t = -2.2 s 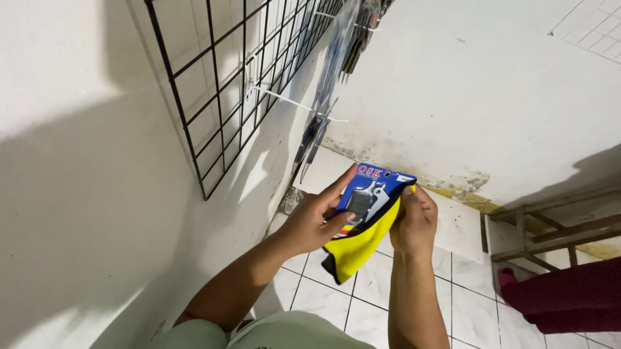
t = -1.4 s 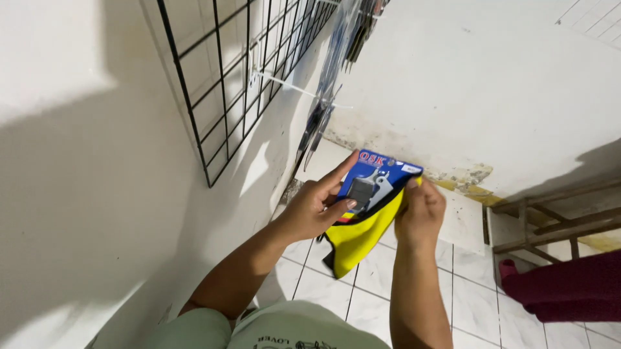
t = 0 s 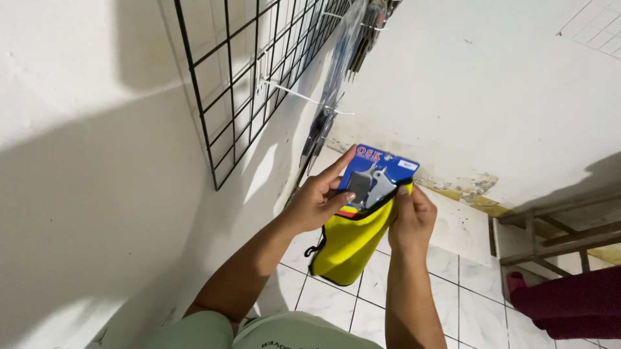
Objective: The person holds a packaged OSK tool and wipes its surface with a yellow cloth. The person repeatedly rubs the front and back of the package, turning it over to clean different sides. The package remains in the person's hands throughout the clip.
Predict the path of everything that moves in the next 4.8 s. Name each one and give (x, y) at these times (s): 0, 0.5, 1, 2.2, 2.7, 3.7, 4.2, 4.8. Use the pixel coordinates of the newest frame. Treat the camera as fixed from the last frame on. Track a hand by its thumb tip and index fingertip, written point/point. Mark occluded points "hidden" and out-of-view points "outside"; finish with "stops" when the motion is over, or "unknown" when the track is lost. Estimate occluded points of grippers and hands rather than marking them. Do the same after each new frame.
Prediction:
blue OSK brake pad package: (376, 178) (367, 171) (370, 162) (380, 150) (376, 166) (379, 171) (378, 155) (385, 156)
yellow cloth with black trim: (353, 242) (348, 234) (352, 231) (358, 220) (362, 224) (362, 222) (353, 219) (362, 220)
left hand: (351, 196)/(352, 147) (344, 187)/(339, 137) (348, 179)/(342, 130) (362, 163)/(358, 115) (357, 179)/(351, 135) (361, 183)/(366, 140) (361, 168)/(353, 122) (367, 169)/(360, 124)
right hand: (403, 188)/(393, 187) (386, 197)/(378, 195) (387, 186)/(379, 185) (394, 179)/(385, 181) (397, 179)/(386, 183) (409, 169)/(402, 167) (394, 184)/(385, 179) (388, 186)/(391, 176)

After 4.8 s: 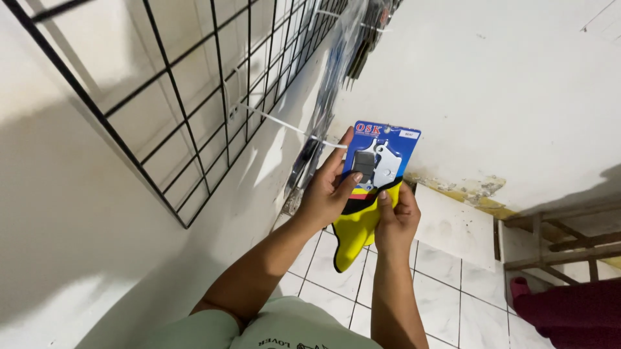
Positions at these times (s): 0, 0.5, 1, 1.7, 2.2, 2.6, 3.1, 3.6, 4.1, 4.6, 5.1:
blue OSK brake pad package: (380, 160) (382, 163) (379, 168) (367, 170) (373, 168) (374, 161) (379, 157) (378, 166) (374, 172) (373, 177) (366, 177)
yellow cloth with black trim: (358, 227) (352, 235) (353, 229) (339, 247) (344, 235) (348, 219) (346, 224) (348, 230) (344, 239) (349, 240) (342, 242)
left hand: (359, 176)/(350, 128) (360, 178)/(352, 130) (359, 183)/(350, 135) (349, 190)/(330, 144) (351, 189)/(337, 142) (355, 183)/(346, 133) (360, 182)/(353, 132) (355, 190)/(351, 138) (356, 197)/(348, 142) (350, 200)/(343, 149) (342, 201)/(334, 149)
right hand: (386, 190)/(389, 180) (375, 198)/(389, 186) (372, 198)/(386, 189) (351, 192)/(383, 186) (360, 195)/(381, 185) (359, 187)/(375, 176) (367, 185)/(377, 175) (362, 192)/(375, 180) (362, 198)/(370, 188) (380, 208)/(378, 206) (371, 208)/(368, 207)

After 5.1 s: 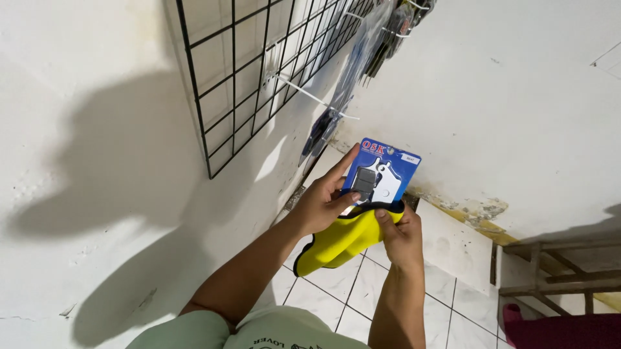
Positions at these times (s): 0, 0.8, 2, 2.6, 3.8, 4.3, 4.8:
blue OSK brake pad package: (380, 176) (392, 184) (391, 190) (391, 189) (390, 192) stops
yellow cloth with black trim: (347, 238) (356, 238) (359, 244) (358, 238) (357, 243) (361, 239) (362, 239)
left hand: (356, 195)/(355, 143) (367, 203)/(367, 151) (369, 209)/(377, 160) (365, 210)/(378, 164) (363, 213)/(370, 166) (363, 211)/(366, 161) (361, 216)/(370, 170)
right hand: (380, 209)/(377, 208) (385, 202)/(420, 176) (392, 199)/(440, 168) (390, 201)/(440, 168) (389, 204)/(441, 172) (391, 202)/(435, 171) (398, 201)/(440, 172)

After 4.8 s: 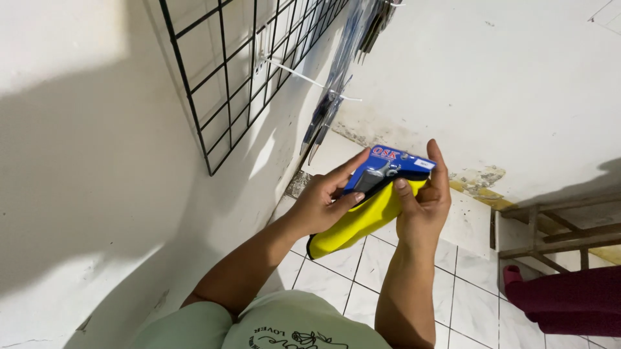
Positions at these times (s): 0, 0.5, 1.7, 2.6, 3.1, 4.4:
blue OSK brake pad package: (386, 171) (384, 177) (383, 177) (379, 178) (379, 177) (372, 171)
yellow cloth with black trim: (364, 219) (362, 222) (367, 228) (359, 223) (352, 229) (347, 229)
left hand: (361, 196)/(368, 149) (356, 200)/(369, 162) (356, 203)/(362, 158) (350, 202)/(363, 168) (353, 200)/(361, 153) (346, 197)/(339, 144)
right hand: (397, 178)/(438, 145) (399, 173)/(442, 133) (404, 176)/(435, 134) (389, 173)/(435, 123) (394, 176)/(439, 128) (400, 182)/(388, 172)

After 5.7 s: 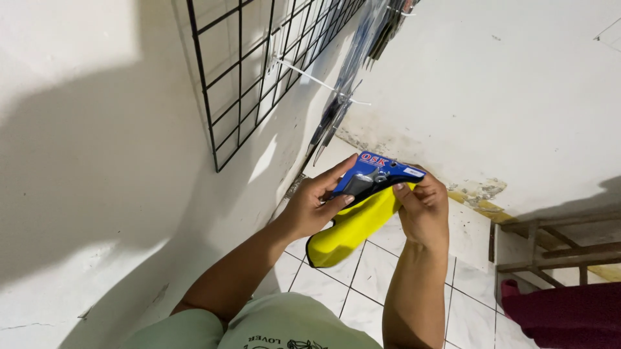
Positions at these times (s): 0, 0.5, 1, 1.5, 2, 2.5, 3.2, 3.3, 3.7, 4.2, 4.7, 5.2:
blue OSK brake pad package: (376, 176) (375, 178) (374, 166) (375, 166) (378, 167) (367, 167) (348, 189) (346, 185) (347, 184) (347, 180) (348, 177) (348, 174)
yellow cloth with black trim: (355, 225) (356, 225) (346, 226) (343, 230) (344, 232) (341, 240) (349, 241) (341, 238) (352, 230) (350, 230) (347, 224) (351, 231)
left hand: (348, 199)/(355, 155) (350, 199)/(363, 165) (349, 188)/(341, 133) (346, 190)/(338, 137) (353, 190)/(341, 137) (353, 194)/(329, 141) (334, 191)/(334, 177) (332, 186)/(331, 169) (334, 192)/(309, 138) (336, 196)/(331, 155) (331, 195)/(336, 164) (330, 195)/(334, 163)
right hand: (396, 181)/(396, 178) (393, 176)/(399, 175) (394, 187)/(388, 181) (398, 189)/(385, 187) (367, 198)/(378, 188) (385, 195)/(380, 198) (377, 188)/(377, 190) (369, 190)/(372, 187) (370, 187)/(374, 184) (361, 193)/(372, 184) (367, 184)/(371, 183) (369, 188)/(370, 189)

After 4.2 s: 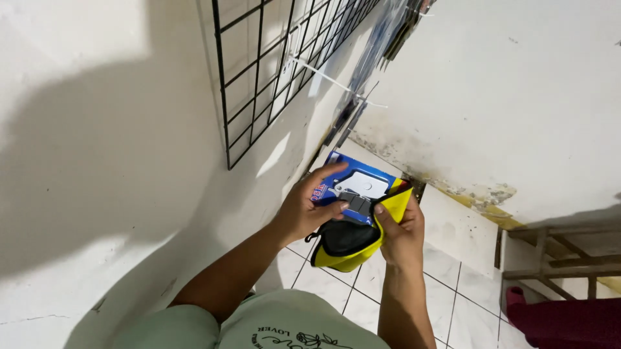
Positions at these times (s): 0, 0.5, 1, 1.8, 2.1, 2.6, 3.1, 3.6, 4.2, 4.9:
left hand: (347, 204)/(345, 163) (343, 203)/(349, 172) (341, 203)/(348, 171) (335, 202)/(339, 168) (336, 201)/(339, 167) (337, 204)/(339, 170) (337, 207)/(338, 175) (339, 217)/(347, 189) (337, 217)/(343, 193) (336, 216)/(342, 188)
right hand: (372, 202)/(384, 194) (378, 193)/(383, 192) (380, 197)/(382, 198) (367, 197)/(375, 194) (371, 197)/(374, 196) (371, 197)/(374, 199) (385, 190)/(380, 196) (399, 184)/(392, 192) (387, 189)/(391, 191) (393, 185)/(387, 168)

